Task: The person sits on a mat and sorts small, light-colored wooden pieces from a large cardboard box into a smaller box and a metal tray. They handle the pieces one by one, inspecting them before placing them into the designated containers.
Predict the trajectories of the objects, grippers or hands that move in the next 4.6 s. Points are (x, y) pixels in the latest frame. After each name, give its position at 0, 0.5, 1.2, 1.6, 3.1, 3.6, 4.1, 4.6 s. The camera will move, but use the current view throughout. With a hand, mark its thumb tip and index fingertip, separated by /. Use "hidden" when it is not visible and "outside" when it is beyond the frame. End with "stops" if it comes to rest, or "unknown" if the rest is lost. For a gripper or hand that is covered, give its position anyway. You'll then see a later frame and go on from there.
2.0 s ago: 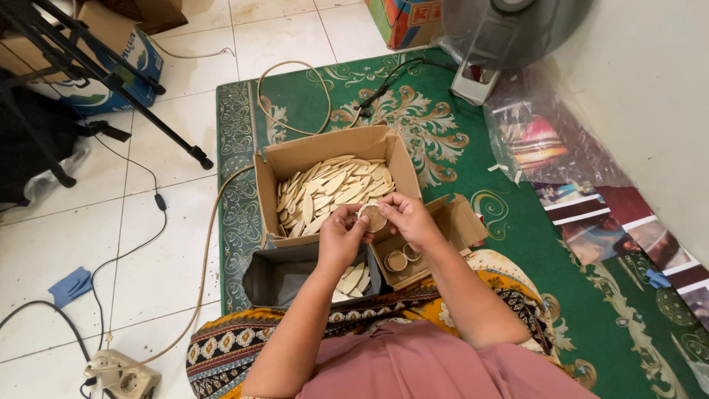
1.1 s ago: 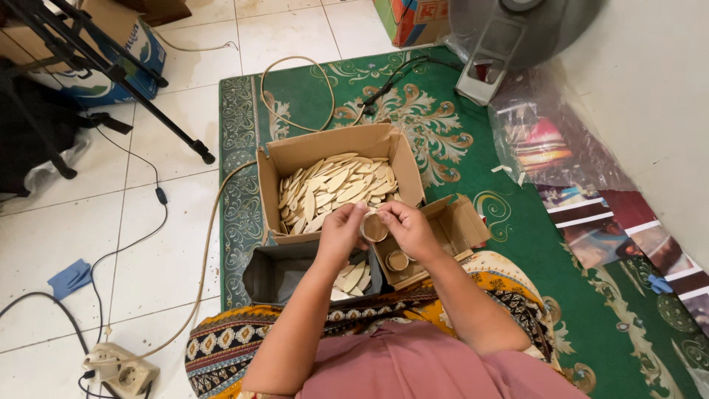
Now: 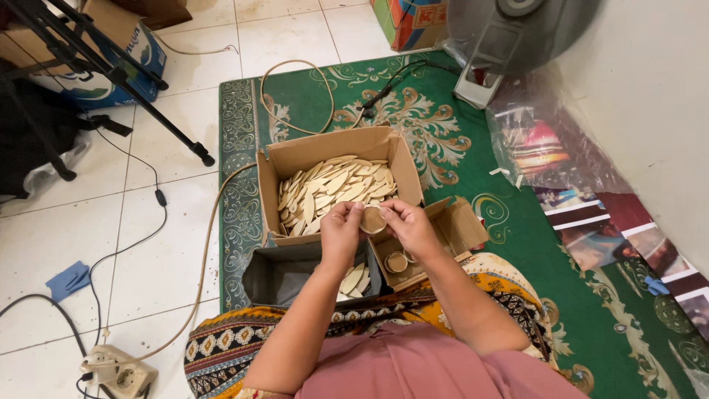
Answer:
round wooden ring piece: (372, 219) (375, 226) (374, 223) (374, 222) (381, 233) (376, 232) (372, 224) (369, 219)
left hand: (357, 203)/(363, 208) (363, 212)/(372, 221) (358, 216)/(370, 223) (355, 217)/(363, 225) (369, 220)/(373, 229) (367, 217)/(368, 232) (359, 211)/(370, 225) (354, 215)/(363, 219)
right hand: (383, 211)/(376, 206) (384, 212)/(377, 216) (382, 213)/(375, 219) (370, 227)/(370, 209) (377, 213)/(376, 221) (381, 217)/(375, 225) (383, 212)/(374, 220) (366, 235)/(364, 204)

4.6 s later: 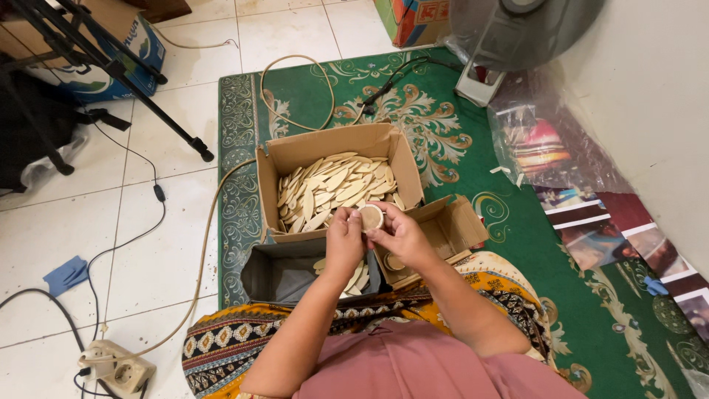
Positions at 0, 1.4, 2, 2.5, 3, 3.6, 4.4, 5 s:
round wooden ring piece: (370, 217) (394, 259) stops
flat oval wooden piece: hidden hidden hidden (341, 200) (355, 207) (372, 213) (371, 217) hidden
left hand: (355, 213)/(365, 217) (344, 223)/(350, 224) (328, 207)/(334, 211) (325, 209)/(331, 212) (336, 207)/(342, 210) (346, 218)/(352, 212) (359, 225)/(353, 214) (326, 219)/(330, 221)
right hand: (368, 234)/(366, 202) (392, 243)/(393, 246) (353, 192)/(349, 191) (356, 200)/(357, 199) (373, 213)/(373, 205) (395, 208)/(394, 199) (394, 215)/(393, 206) (344, 254)/(337, 252)

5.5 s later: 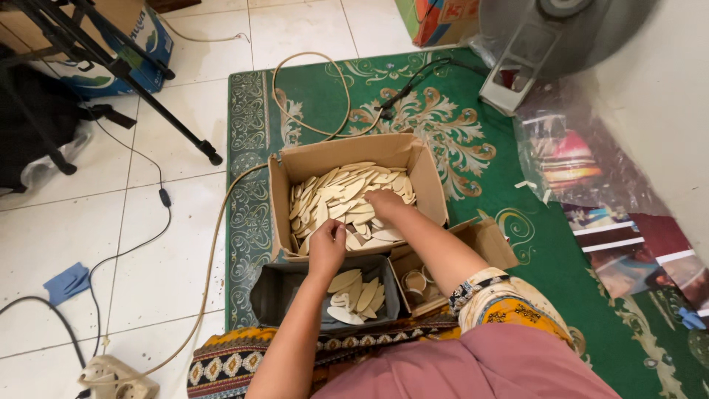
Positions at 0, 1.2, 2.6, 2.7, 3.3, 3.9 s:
flat oval wooden piece: hidden hidden (362, 222) (364, 224) (401, 242) (402, 245)
left hand: (342, 228)/(345, 229) (381, 255)/(383, 247) (355, 232)/(353, 236) (355, 232)/(352, 236) (375, 249)/(378, 239) (377, 251)/(378, 241)
right hand: (376, 205)/(367, 201) (432, 248)/(421, 236) (375, 219)/(373, 219) (376, 222)/(370, 218) (428, 245)/(418, 232) (429, 243)/(420, 232)

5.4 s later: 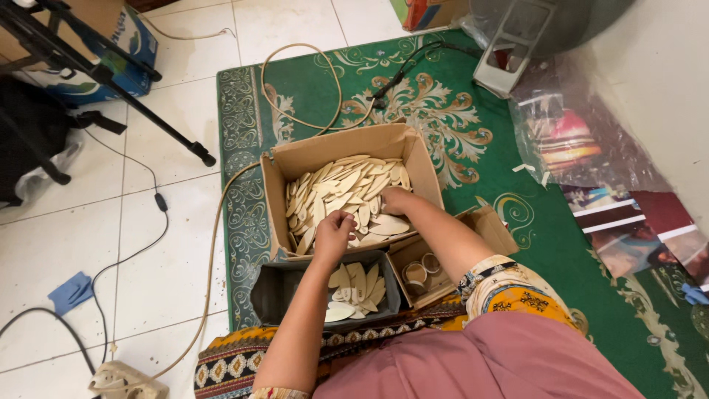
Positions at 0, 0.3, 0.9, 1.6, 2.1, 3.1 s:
flat oval wooden piece: hidden hidden (385, 197) (397, 238) (379, 224) hidden
left hand: (349, 218)/(353, 219) (350, 219)/(355, 221) (349, 221)/(353, 221) (394, 243)/(392, 227) (376, 225)/(358, 210) (339, 229)/(344, 222)
right hand: (382, 211)/(383, 203) (382, 212)/(384, 204) (401, 200)/(393, 185) (402, 219)/(400, 207) (408, 232)/(402, 218) (370, 278)/(358, 269)

